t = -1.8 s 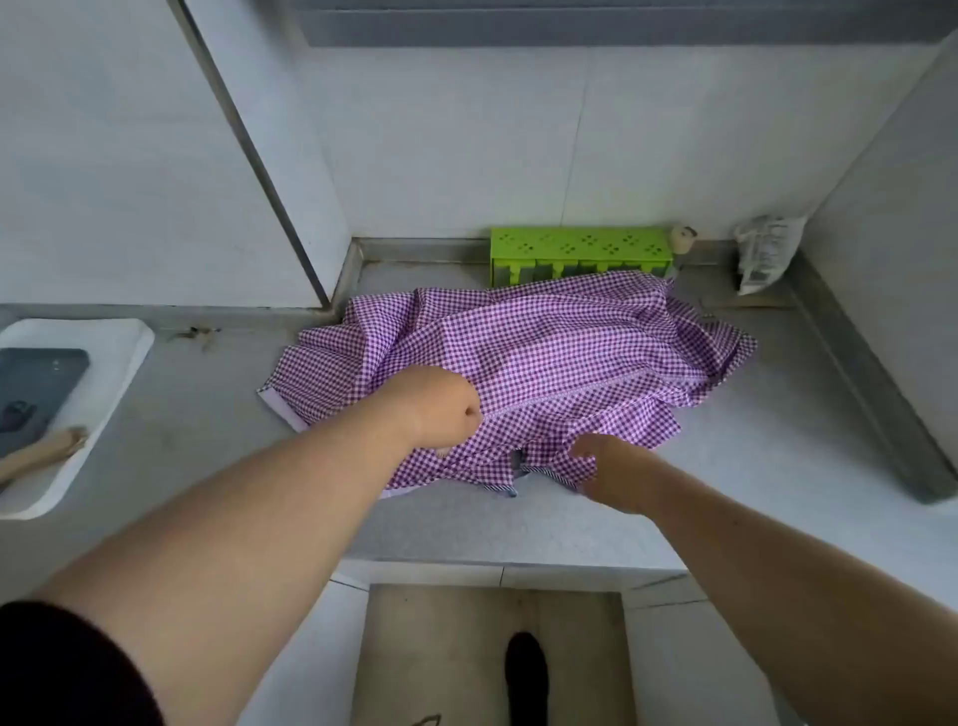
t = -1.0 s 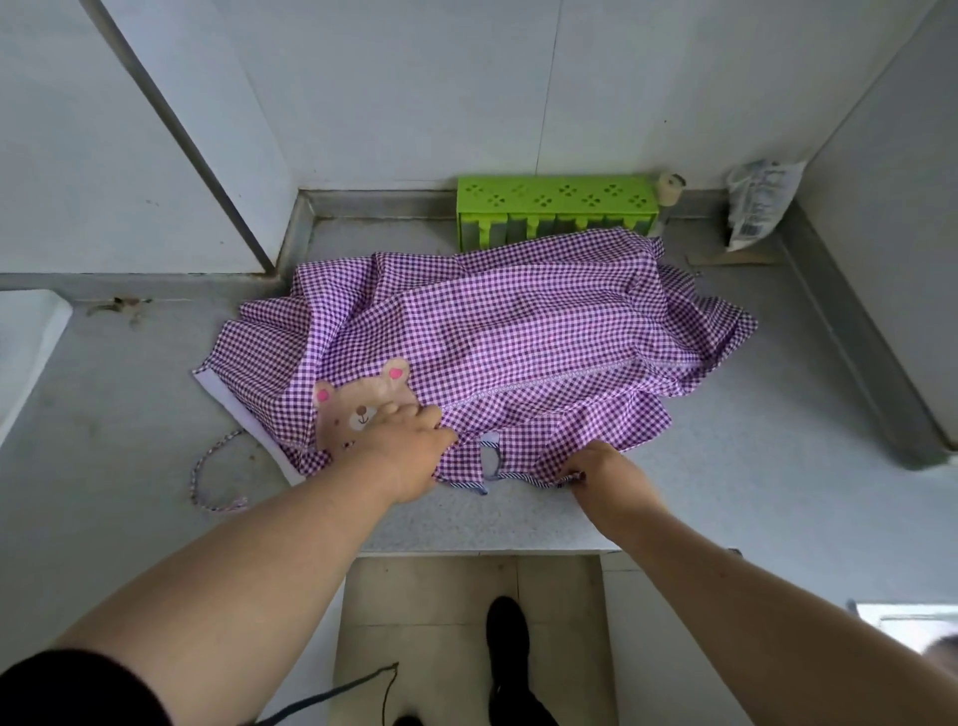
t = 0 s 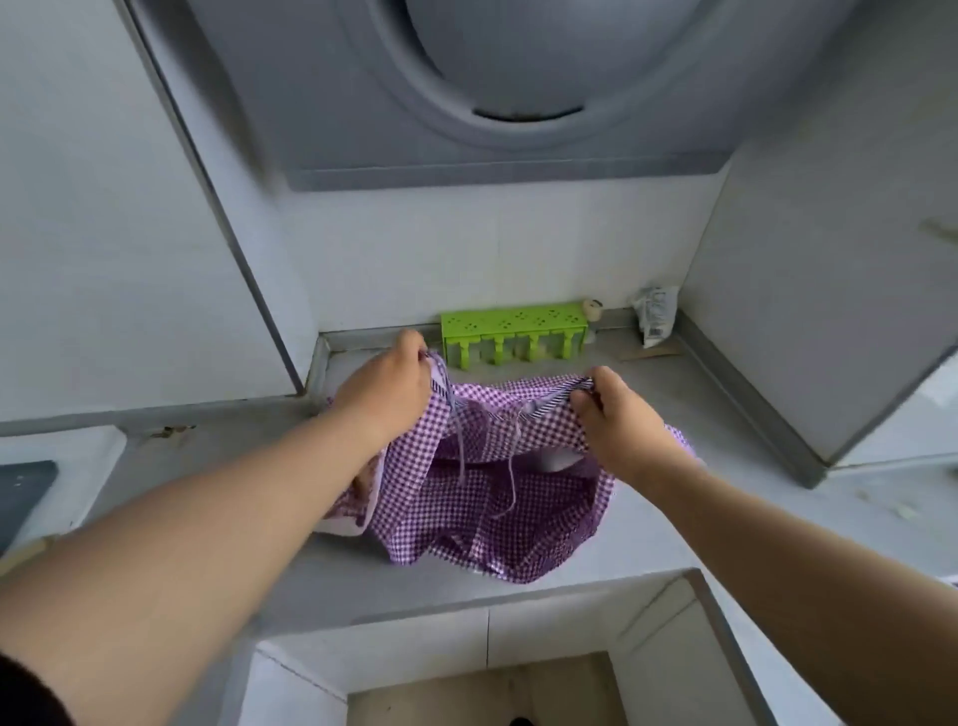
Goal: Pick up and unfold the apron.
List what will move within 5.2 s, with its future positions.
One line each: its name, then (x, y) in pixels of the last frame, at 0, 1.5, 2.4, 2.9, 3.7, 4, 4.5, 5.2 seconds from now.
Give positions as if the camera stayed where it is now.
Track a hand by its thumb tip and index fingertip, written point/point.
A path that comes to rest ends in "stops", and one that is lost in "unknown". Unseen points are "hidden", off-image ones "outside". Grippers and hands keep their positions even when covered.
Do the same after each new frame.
purple checkered apron: (494, 472) (411, 554) (283, 618) (366, 554) (418, 669) (428, 722) (460, 626) (462, 669)
left hand: (425, 352)/(419, 356) (440, 282)/(440, 314) (144, 223)/(164, 218) outside (404, 423)/(402, 357) (489, 429)/(456, 445) (408, 368)/(413, 408) (403, 436)/(477, 442)
right hand: (573, 391)/(590, 402) (480, 404)/(493, 379) outside/(176, 394) (356, 277)/(322, 318) (509, 314)/(557, 376) (418, 451)/(472, 399) (570, 435)/(575, 453) (600, 461)/(563, 455)

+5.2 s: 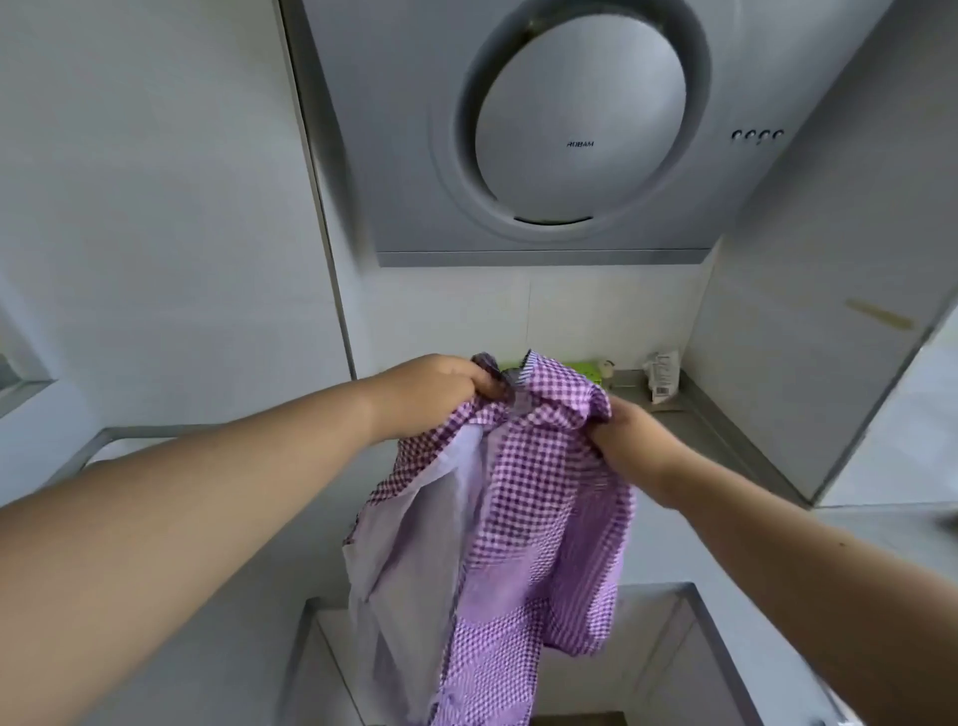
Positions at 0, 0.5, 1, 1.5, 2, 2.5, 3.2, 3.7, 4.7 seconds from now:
purple checkered apron: (494, 539) (497, 565) (564, 506) (705, 509) (654, 524) (623, 595) (498, 721) outside outside
left hand: (469, 391)/(510, 399) (529, 455)/(523, 414) (553, 424)/(584, 370) (672, 379)/(684, 383) (555, 317)/(532, 336) (591, 457)/(568, 448) (449, 538)/(440, 556) (326, 688)/(294, 693) outside
right hand: (587, 429)/(563, 425) (513, 464)/(496, 450) (631, 368)/(616, 359) (798, 385)/(776, 355) (727, 366)/(731, 367) (578, 433)/(583, 430) (630, 583)/(627, 547) (634, 695)/(630, 690) (610, 716)/outside

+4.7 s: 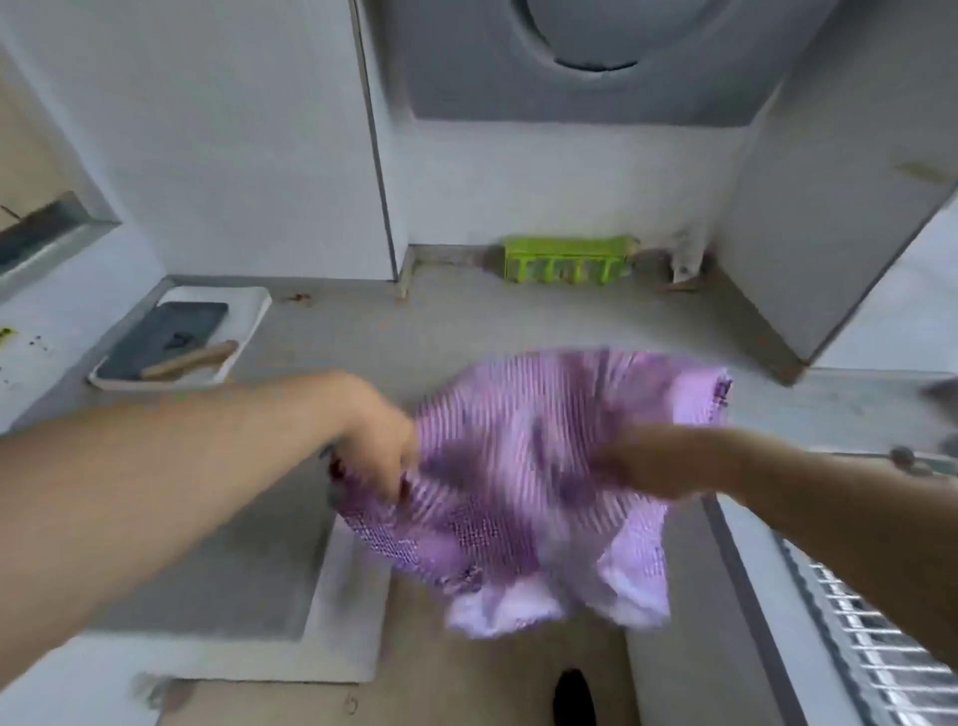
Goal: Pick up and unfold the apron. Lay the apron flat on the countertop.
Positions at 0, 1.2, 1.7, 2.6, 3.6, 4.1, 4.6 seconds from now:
purple checkered apron: (531, 479) (547, 340) (538, 334) (533, 377) (531, 356) (525, 359) (521, 358)
left hand: (420, 469)/(392, 467) (461, 214)/(451, 242) (467, 229)/(455, 247) (496, 367)/(488, 324) (498, 376)/(493, 328) (499, 373)/(493, 326) (453, 343)/(423, 317)
right hand: (602, 434)/(592, 446) (630, 198)/(638, 234) (598, 220)/(615, 242) (571, 286)/(582, 274) (530, 366)/(525, 363) (510, 369)/(506, 333) (514, 375)/(498, 339)

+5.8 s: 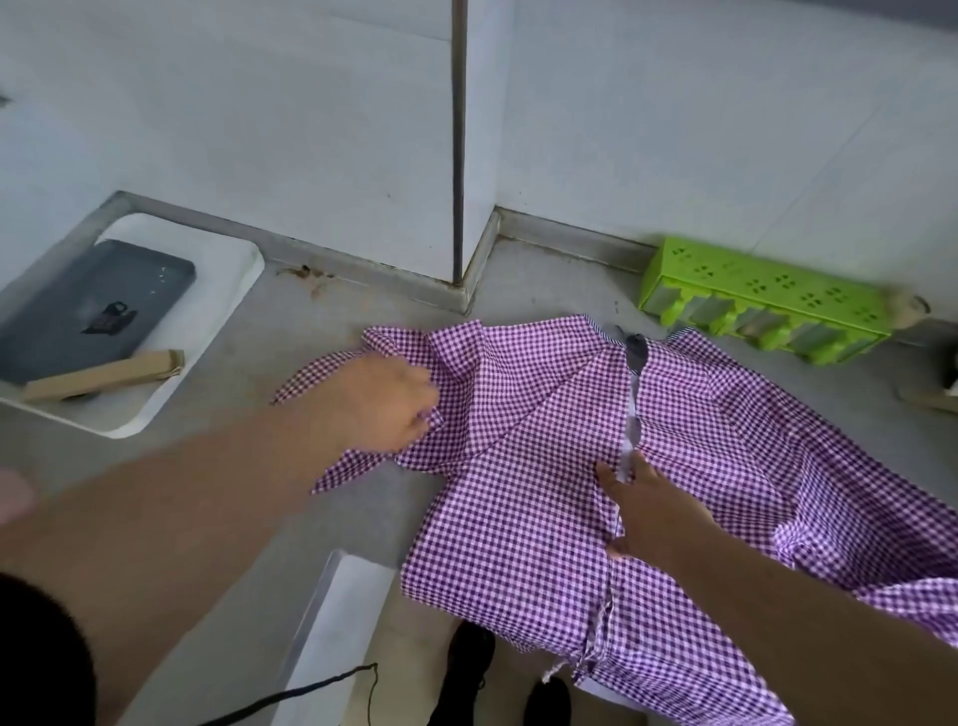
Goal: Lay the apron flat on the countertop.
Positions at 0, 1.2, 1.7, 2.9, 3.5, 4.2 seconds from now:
purple checkered apron: (614, 494) (596, 481) (603, 489) (629, 495) (625, 492) (666, 509)
left hand: (428, 415)/(424, 398) (393, 450)/(381, 404) (458, 475)/(452, 417) (556, 543)/(585, 436) (634, 499)/(650, 432) (732, 568)/(689, 454)
right hand: (598, 542)/(600, 452) (595, 532)/(599, 445) (610, 536)/(582, 482) (645, 608)/(616, 583) (627, 613)/(601, 574) (825, 659)/(831, 616)

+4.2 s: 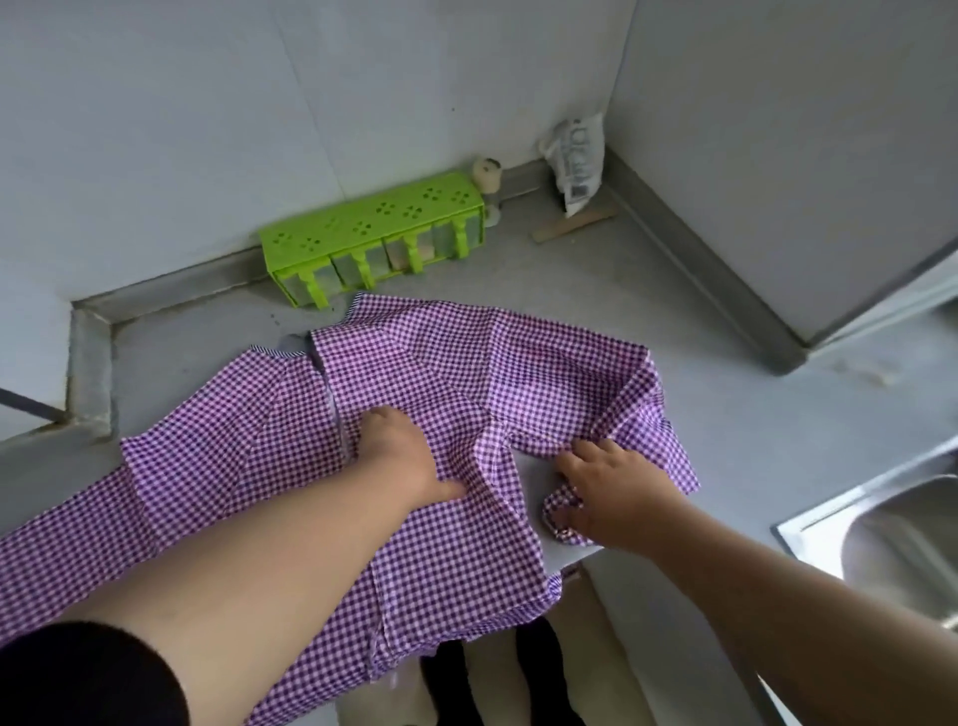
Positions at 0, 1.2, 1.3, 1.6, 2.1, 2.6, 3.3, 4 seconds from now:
left hand: (465, 489)/(391, 415) (493, 489)/(447, 390) (490, 502)/(454, 395) (458, 492)/(423, 406) (407, 531)/(386, 419) (403, 543)/(387, 422) (401, 543)/(388, 423) (360, 528)/(311, 432)
right hand: (553, 508)/(556, 463) (611, 436)/(585, 420) (619, 427)/(601, 413) (504, 469)/(500, 407) (507, 491)/(544, 470) (530, 509)/(538, 507) (498, 553)/(482, 486) (484, 606)/(475, 572)

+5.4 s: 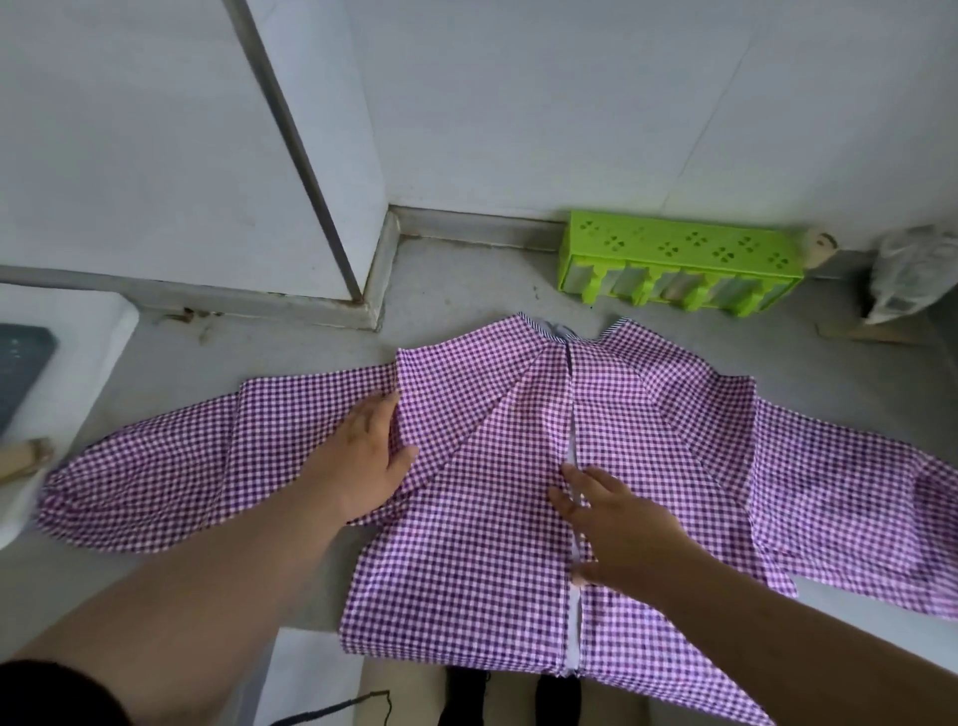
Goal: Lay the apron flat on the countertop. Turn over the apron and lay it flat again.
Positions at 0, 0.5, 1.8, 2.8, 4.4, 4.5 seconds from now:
purple checkered apron: (554, 501) (551, 494) (571, 506) (652, 424) outside outside
left hand: (416, 440)/(391, 386) (446, 467)/(423, 390) (473, 383)/(438, 387) (642, 87)/(663, 176) outside outside
right hand: (562, 561)/(546, 474) (583, 500)/(604, 414) (667, 419)/(675, 404) (752, 141)/(724, 158) unknown

